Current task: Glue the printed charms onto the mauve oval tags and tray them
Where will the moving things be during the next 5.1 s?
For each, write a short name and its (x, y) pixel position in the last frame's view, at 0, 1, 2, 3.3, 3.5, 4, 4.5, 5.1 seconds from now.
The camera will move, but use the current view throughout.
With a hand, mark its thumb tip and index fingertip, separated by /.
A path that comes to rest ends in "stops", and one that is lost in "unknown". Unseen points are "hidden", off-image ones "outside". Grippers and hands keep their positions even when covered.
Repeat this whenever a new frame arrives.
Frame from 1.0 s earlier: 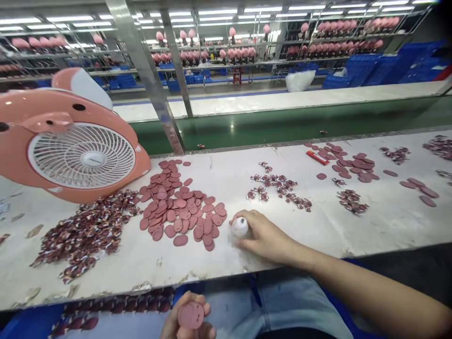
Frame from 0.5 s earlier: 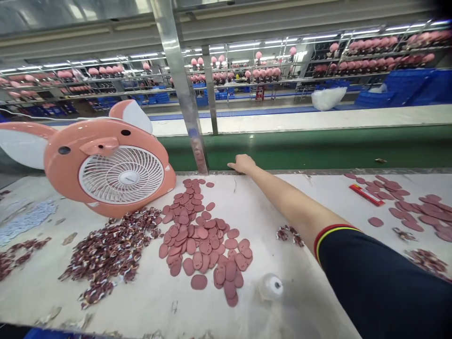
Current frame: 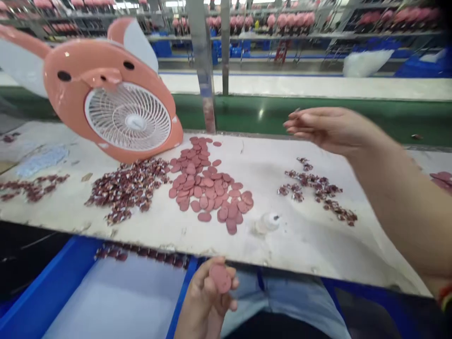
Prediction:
mauve oval tag: hidden outside (246, 333) (237, 331) (235, 330) (232, 330) (227, 276) (130, 282)
small printed figure charm: (295, 115) outside outside outside outside outside (215, 311) (114, 301)
right hand: (308, 118)/(285, 125) outside outside outside outside outside (235, 305)/(227, 298) outside

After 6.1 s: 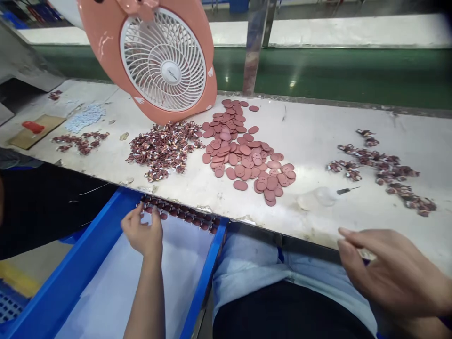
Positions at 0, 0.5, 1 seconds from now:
translucent glue bottle with needle tip: (318, 198) (343, 205) (327, 237)
mauve oval tag: hidden (252, 220) (289, 250)
left hand: (160, 207)/(147, 204) (249, 223)/(259, 219) (292, 256)/(280, 228)
right hand: (332, 236)/(337, 230) (320, 214)/(317, 199) (295, 255)/(300, 239)

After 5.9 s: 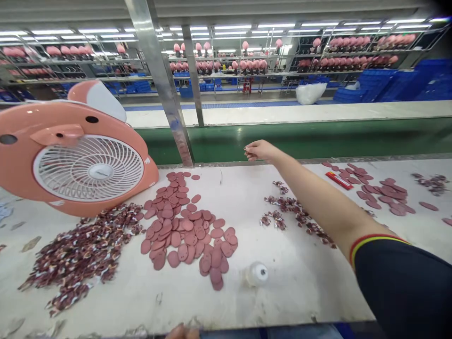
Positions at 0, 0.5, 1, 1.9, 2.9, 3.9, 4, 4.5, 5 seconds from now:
small printed figure charm: (248, 154) outside outside outside outside hidden hidden hidden hidden
right hand: (240, 149)/(242, 149) outside outside outside outside unknown

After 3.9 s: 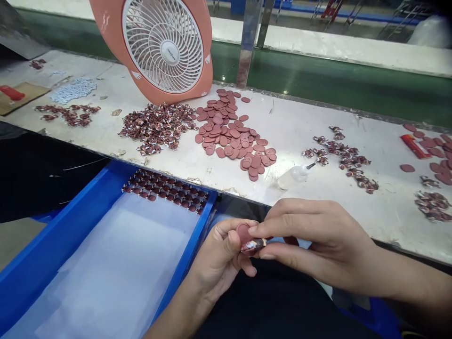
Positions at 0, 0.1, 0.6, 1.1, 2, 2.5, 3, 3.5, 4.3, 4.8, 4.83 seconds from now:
translucent glue bottle with needle tip: (292, 177) (292, 177) (292, 177) (292, 177) (292, 177) (292, 177) (292, 177) (292, 177) (298, 179) (334, 189) (336, 191)
mauve oval tag: (245, 234) (246, 233) (246, 228) (245, 226) (247, 217) (234, 195) (157, 204) (156, 204) (166, 197) stops
small printed figure charm: (254, 246) (254, 245) (253, 238) (251, 233) (258, 222) (226, 207) (146, 212) (147, 205) (160, 192) stops
mauve oval tag: hidden hidden hidden hidden hidden hidden hidden hidden (255, 181) (264, 202) (265, 204)
left hand: (237, 230)/(255, 236) (240, 226)/(256, 236) (246, 223)/(253, 224) (243, 219)/(250, 224) (237, 207)/(258, 219) (237, 206)/(232, 209) (154, 205)/(152, 207) (156, 201)/(151, 201) (258, 207)/(260, 188) (257, 208)/(275, 204) (259, 207)/(273, 202)
right hand: (267, 252)/(250, 237) (265, 249)/(252, 241) (262, 242)/(251, 235) (259, 237)/(247, 231) (265, 227)/(257, 217) (238, 211)/(235, 200) (268, 241)/(261, 239) (282, 221)/(280, 219) (288, 188)/(294, 182) (315, 197)/(305, 188) (312, 200)/(304, 190)

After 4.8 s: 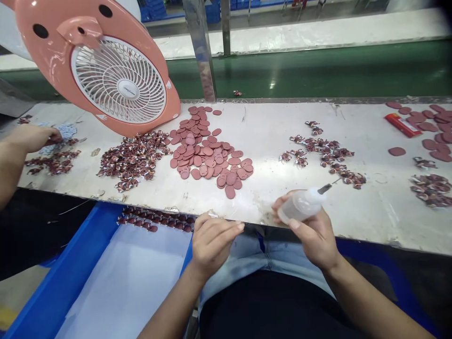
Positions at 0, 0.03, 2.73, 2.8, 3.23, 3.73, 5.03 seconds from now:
translucent glue bottle with needle tip: (302, 205) (303, 208) hidden hidden hidden hidden (281, 193)
mauve oval tag: (240, 225) (241, 227) (245, 246) (245, 246) (245, 246) (245, 243) (241, 232)
left hand: (236, 230)/(249, 227) (237, 230)/(246, 225) (244, 250)/(247, 230) (244, 251)/(247, 231) (243, 250)/(246, 232) (241, 247)/(243, 230) (245, 226)/(237, 219)

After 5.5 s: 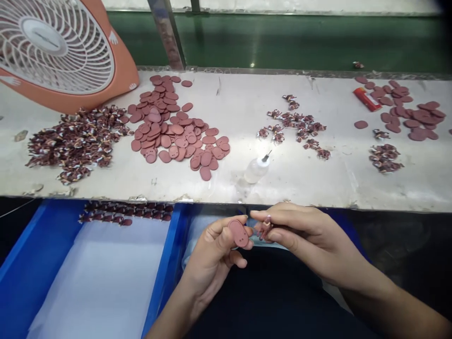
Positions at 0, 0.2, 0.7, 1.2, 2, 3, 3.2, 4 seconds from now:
mauve oval tag: (238, 234) (234, 238) (233, 242) (228, 240) (223, 260) (205, 249) (199, 245) (183, 241)
small printed figure charm: (264, 228) (250, 229) (242, 238) (236, 240) (239, 289) (215, 263) (207, 257) (191, 248)
left hand: (234, 225)/(246, 222) (231, 231)/(245, 232) (228, 234)/(243, 232) (225, 228)/(240, 232) (222, 275)/(230, 249) (202, 250)/(218, 237) (195, 245)/(214, 235) (167, 239)/(204, 223)
right hand: (270, 231)/(255, 217) (257, 234)/(245, 226) (248, 243)/(239, 243) (244, 243)/(232, 245) (260, 285)/(229, 276) (227, 254)/(201, 262) (218, 252)/(198, 258) (200, 247)/(175, 244)

